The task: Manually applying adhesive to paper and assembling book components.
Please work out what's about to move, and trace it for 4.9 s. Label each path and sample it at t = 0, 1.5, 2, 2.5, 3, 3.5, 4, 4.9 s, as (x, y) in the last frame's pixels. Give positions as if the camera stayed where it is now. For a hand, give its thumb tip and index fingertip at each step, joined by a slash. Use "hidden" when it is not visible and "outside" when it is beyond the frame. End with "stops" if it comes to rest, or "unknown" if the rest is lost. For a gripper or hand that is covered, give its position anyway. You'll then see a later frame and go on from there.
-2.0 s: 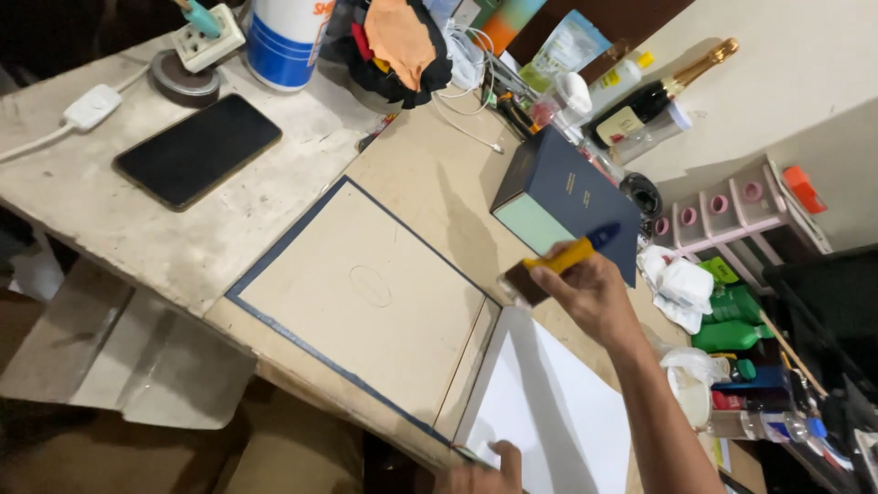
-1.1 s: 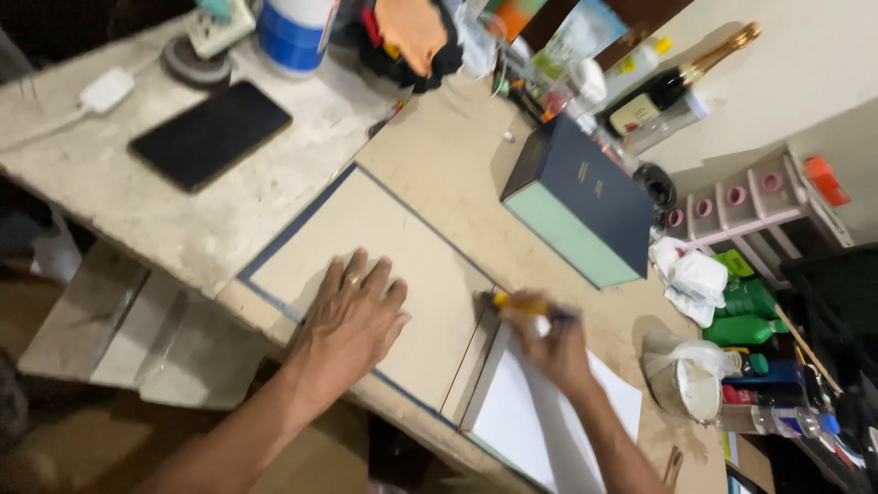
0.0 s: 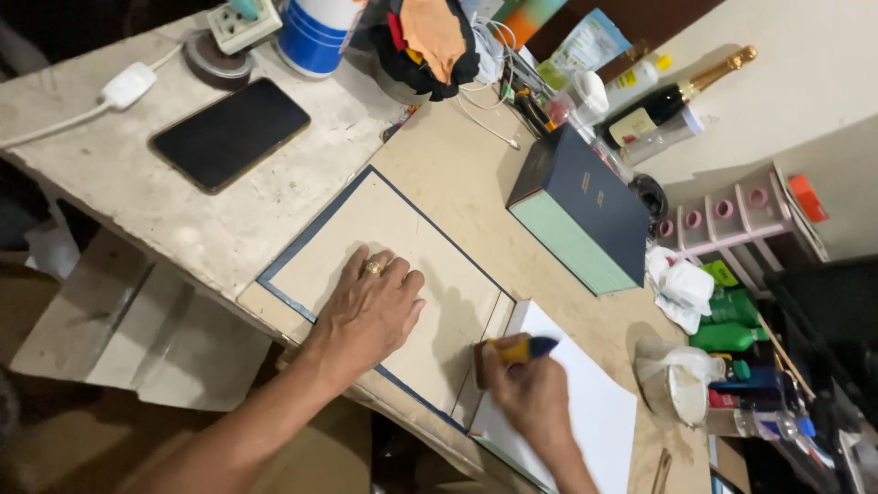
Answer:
yellow and blue handled glue brush: (513, 351) (513, 320) (495, 348) (564, 294) (468, 391) (566, 297) (554, 287) (709, 475)
thin navy hardcover book with white endpaper: (460, 350) (457, 346) (453, 343) (461, 348) (461, 339) (462, 349) (468, 355) (506, 374)
left hand: (421, 304)/(413, 285) (420, 305)/(410, 280) (418, 306)/(411, 281) (418, 303)/(400, 269) (417, 301)/(402, 265) (417, 303)/(398, 264) (422, 301)/(402, 261) (353, 247)/(309, 184)
right hand: (491, 352)/(497, 351) (492, 351)/(512, 351) (504, 359)/(518, 362) (533, 316)/(535, 300) (465, 406)/(465, 396) (538, 316)/(543, 293) (535, 297)/(542, 283) (718, 483)/(715, 474)

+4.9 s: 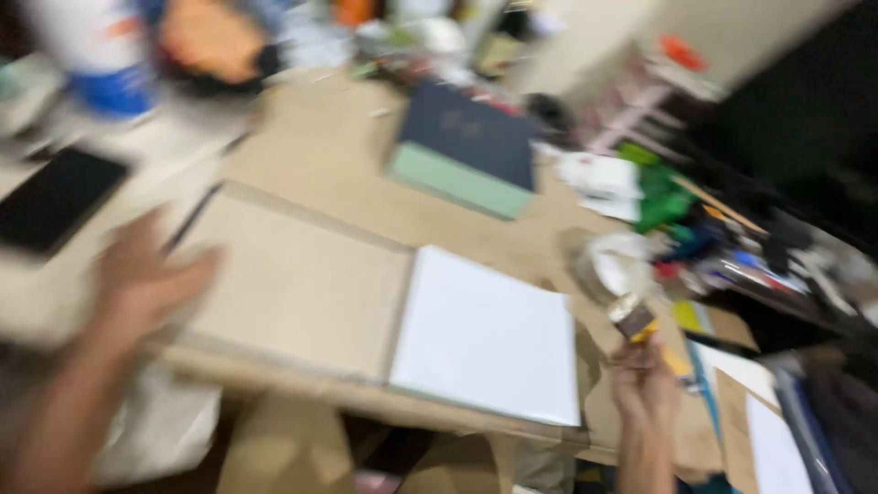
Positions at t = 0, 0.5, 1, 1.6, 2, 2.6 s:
thin navy hardcover book with white endpaper: (384, 309) (384, 309) (380, 295) (368, 287) (374, 287) (405, 265)
left hand: (217, 254)/(158, 215) (184, 218)/(152, 200) (198, 222)/(149, 208) (201, 177)/(207, 191) (213, 197)/(222, 205) (305, 117)/(296, 138)
right hand: (648, 333)/(646, 327) (618, 337)/(611, 341) (593, 335)/(563, 354) (557, 352)/(535, 351) (542, 360)/(519, 349) (540, 350)/(511, 344)

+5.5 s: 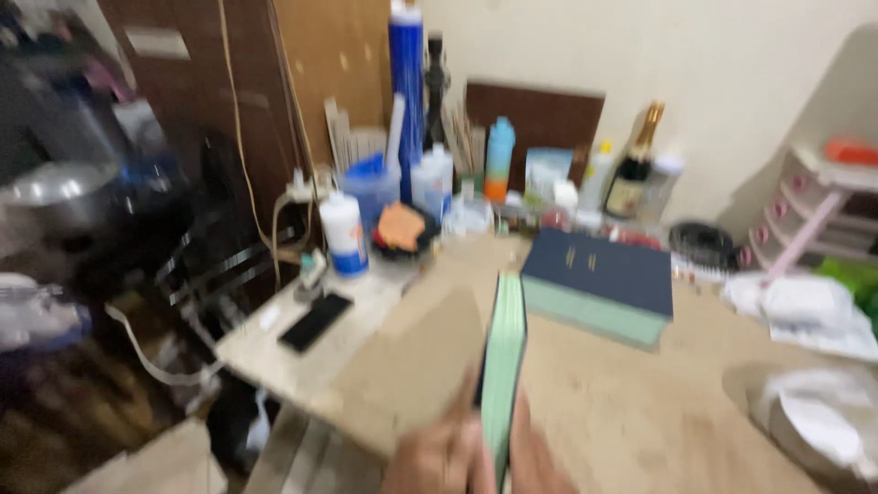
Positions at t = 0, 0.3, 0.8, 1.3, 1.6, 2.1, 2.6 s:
thin navy hardcover book with white endpaper: (501, 370) (483, 345) (482, 334) (473, 380) (470, 390) (562, 380) (564, 395)
left hand: (473, 425)/(506, 410) (466, 320)/(475, 280) (465, 316)/(473, 274) (455, 400)/(424, 352) (462, 422)/(464, 361) (508, 330)/(485, 291) (527, 350)/(520, 301)
right hand: (484, 431)/(512, 385) (477, 356)/(499, 305) (475, 350)/(501, 304) (470, 464)/(462, 406) (465, 427)/(464, 345) (655, 314)/(652, 323) (655, 377)/(676, 361)

